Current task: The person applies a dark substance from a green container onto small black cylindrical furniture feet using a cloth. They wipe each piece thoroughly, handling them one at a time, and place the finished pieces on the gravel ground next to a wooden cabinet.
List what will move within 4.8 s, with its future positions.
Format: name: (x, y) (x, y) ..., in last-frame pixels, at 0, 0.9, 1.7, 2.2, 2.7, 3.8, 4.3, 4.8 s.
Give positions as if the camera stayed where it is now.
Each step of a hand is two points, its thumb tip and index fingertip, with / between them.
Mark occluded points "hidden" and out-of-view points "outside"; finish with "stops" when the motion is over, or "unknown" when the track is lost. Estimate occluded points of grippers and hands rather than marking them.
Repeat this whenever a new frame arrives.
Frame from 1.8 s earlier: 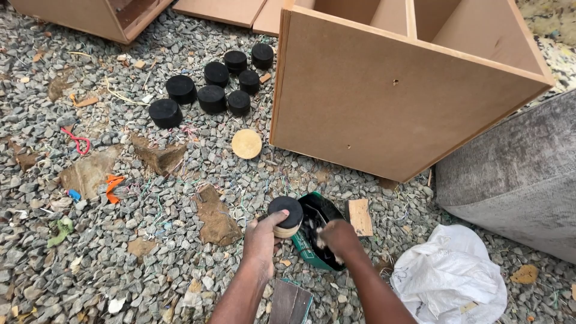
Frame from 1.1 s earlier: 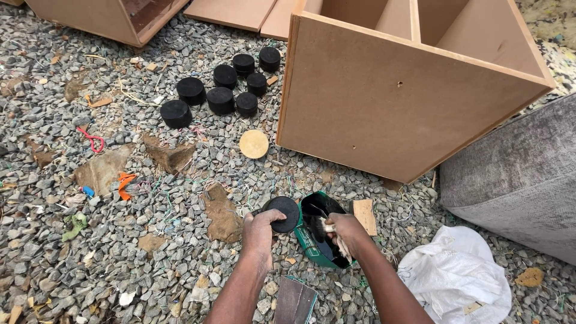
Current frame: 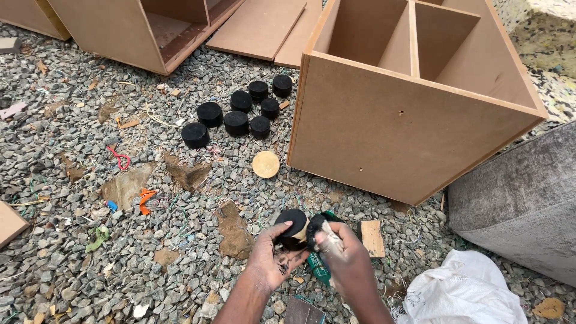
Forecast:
small black-stained cylindrical furniture foot: (291, 228) (286, 227) (308, 270) (294, 228) (300, 227) (304, 240) (299, 217) (299, 237)
cloth with black sponge tip: (325, 235) (296, 250) (339, 243) (321, 245) (335, 239) (324, 235) (327, 257) (323, 234)
left hand: (290, 226)/(293, 231) (279, 222)/(280, 232) (298, 264)/(306, 244) (289, 228)/(290, 225) (303, 239)/(271, 208) (314, 254)/(313, 228) (305, 229)/(269, 206) (319, 247)/(302, 229)
right hand: (317, 240)/(320, 230) (289, 255)/(291, 249) (329, 234)/(332, 234) (309, 254)/(310, 251) (334, 228)/(328, 231) (323, 250)/(318, 233) (326, 230)/(319, 238) (324, 247)/(318, 239)

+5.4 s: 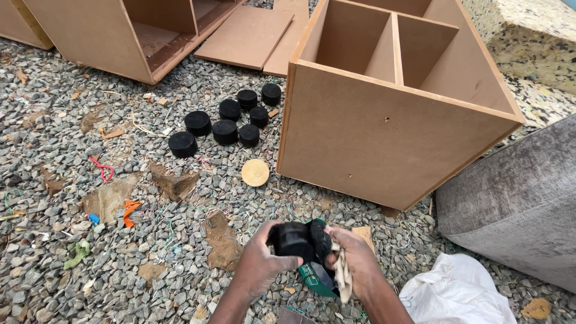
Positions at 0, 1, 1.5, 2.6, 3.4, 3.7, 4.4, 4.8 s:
small black-stained cylindrical furniture foot: (292, 242) (291, 246) (284, 244) (271, 232) (266, 227) (279, 233) (273, 229) (288, 243)
cloth with black sponge tip: (331, 249) (321, 267) (322, 266) (315, 263) (300, 236) (309, 228) (294, 255) (323, 230)
left hand: (301, 262)/(284, 225) (290, 244)/(281, 250) (282, 242)/(261, 243) (266, 229)/(263, 237) (261, 228)/(255, 226) (270, 233)/(269, 238) (273, 234)/(274, 238) (298, 255)/(285, 234)
right hand: (335, 232)/(326, 228) (327, 279)/(325, 266) (328, 265)/(333, 272) (314, 256)/(313, 261) (298, 245)/(296, 237) (309, 235)/(306, 224) (285, 263)/(291, 259) (320, 227)/(323, 232)

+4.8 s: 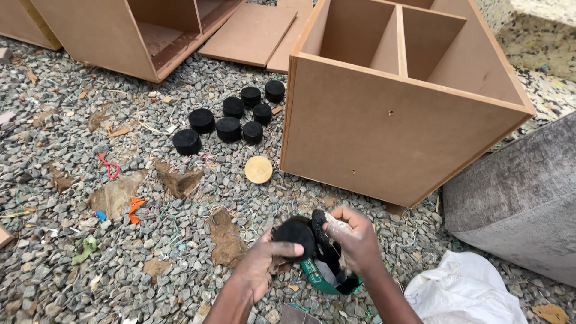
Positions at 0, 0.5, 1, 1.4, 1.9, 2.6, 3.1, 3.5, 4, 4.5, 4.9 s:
small black-stained cylindrical furniture foot: (292, 238) (290, 233) (289, 234) (289, 237) (291, 216) (285, 225) (292, 235) (286, 242) (294, 245) (302, 245) (302, 252)
cloth with black sponge tip: (328, 226) (325, 231) (329, 241) (316, 231) (326, 247) (325, 250) (331, 245) (309, 235) (331, 247) (335, 245) (329, 265)
left hand: (302, 251)/(290, 229) (304, 248)/(280, 217) (299, 248)/(286, 219) (309, 249)/(295, 224) (293, 228)/(254, 220) (299, 243)/(268, 211) (303, 255)/(289, 213) (292, 255)/(286, 226) (289, 266)/(294, 235) (311, 265)/(294, 233) (305, 270)/(301, 235)
right hand: (325, 223)/(328, 228) (320, 223)/(330, 233) (323, 224)/(327, 236) (315, 237)/(313, 230) (330, 224)/(325, 231) (317, 232)/(314, 242) (328, 226)/(320, 236) (307, 246)/(303, 238) (329, 227)/(328, 242) (333, 243)/(336, 242) (332, 274)/(333, 260)

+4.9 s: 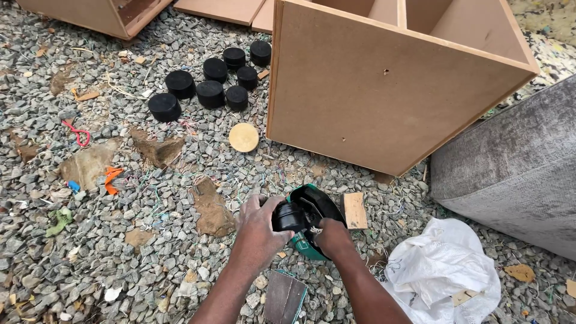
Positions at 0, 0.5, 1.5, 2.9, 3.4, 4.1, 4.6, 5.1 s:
small black-stained cylindrical furniture foot: (287, 218) (280, 214) (268, 210) (265, 199) (267, 194) (271, 185) (272, 199) (254, 185)
cloth with black sponge tip: (315, 230) (313, 234) (316, 221) (293, 189) (309, 210) (309, 211) (307, 193) (312, 208)
left hand: (290, 235)/(286, 200) (285, 232)/(261, 189) (275, 226)/(264, 199) (276, 216)/(260, 183) (276, 211)/(257, 178) (282, 201)/(254, 175) (286, 216)/(259, 179) (245, 184)/(250, 187)
right hand: (318, 239)/(319, 226) (318, 242)/(321, 229) (314, 213)/(314, 219) (293, 193)/(287, 190) (309, 192)/(300, 195) (300, 192)/(295, 197) (302, 191)/(300, 195) (314, 189)/(304, 191)

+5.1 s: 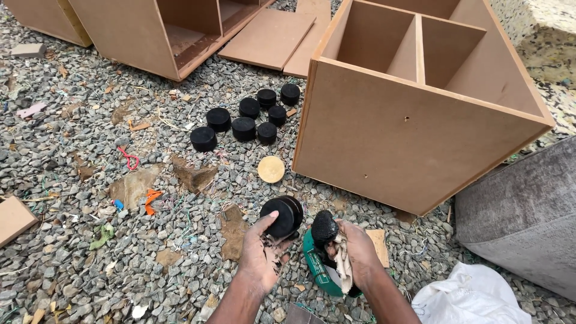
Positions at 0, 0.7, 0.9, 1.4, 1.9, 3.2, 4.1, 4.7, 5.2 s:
small black-stained cylindrical furniture foot: (282, 217) (274, 222) (267, 241) (217, 202) (163, 109) (225, 135) (218, 135) stops
cloth with black sponge tip: (334, 243) (329, 247) (327, 241) (325, 271) (286, 244) (250, 157) (273, 198) (279, 194) outside
wide pale wooden cylindrical furniture foot: (271, 169) (271, 169) (271, 169) (271, 169) (271, 169) (271, 169) (258, 173) (237, 213) (241, 303)
left hand: (275, 216)/(278, 218) (260, 217)/(284, 235) (248, 239)/(272, 258) (192, 203)/(215, 241) (153, 101)/(162, 164) (225, 140)/(207, 161) (246, 151)/(251, 163) (210, 171)/(231, 196) (175, 234)/(204, 260)
right hand: (337, 224)/(328, 226) (330, 229)/(315, 225) (325, 236)/(325, 237) (327, 261)/(323, 259) (309, 211)/(295, 227) (254, 154)/(255, 153) (280, 186)/(275, 187) (297, 169)/(273, 183) (348, 308)/(334, 297)

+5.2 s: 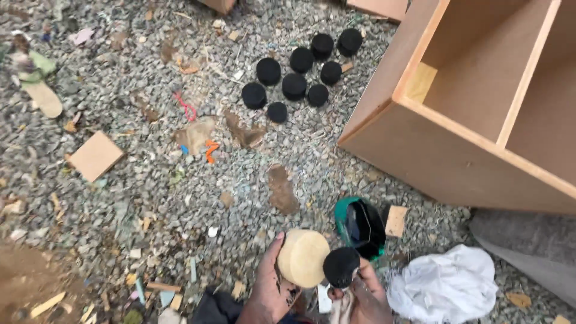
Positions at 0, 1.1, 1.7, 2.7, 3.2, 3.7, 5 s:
cloth with black sponge tip: (342, 277) (346, 234) (338, 214) (343, 214) (330, 222) (341, 214) (332, 226)
wide pale wooden cylindrical furniture foot: (303, 258) (316, 226) (325, 209) (328, 212) (322, 210) (315, 202) (321, 203)
left hand: (278, 234)/(284, 234) (300, 210)/(310, 212) (312, 195)/(325, 195) (321, 199)/(326, 188) (311, 196)/(326, 197) (293, 190)/(312, 191) (303, 191)/(318, 187)
right hand: (355, 272)/(349, 258) (340, 237)/(342, 225) (334, 227)/(333, 214) (344, 213)/(343, 203) (328, 226)/(324, 216) (342, 218)/(344, 205) (329, 227)/(330, 226)

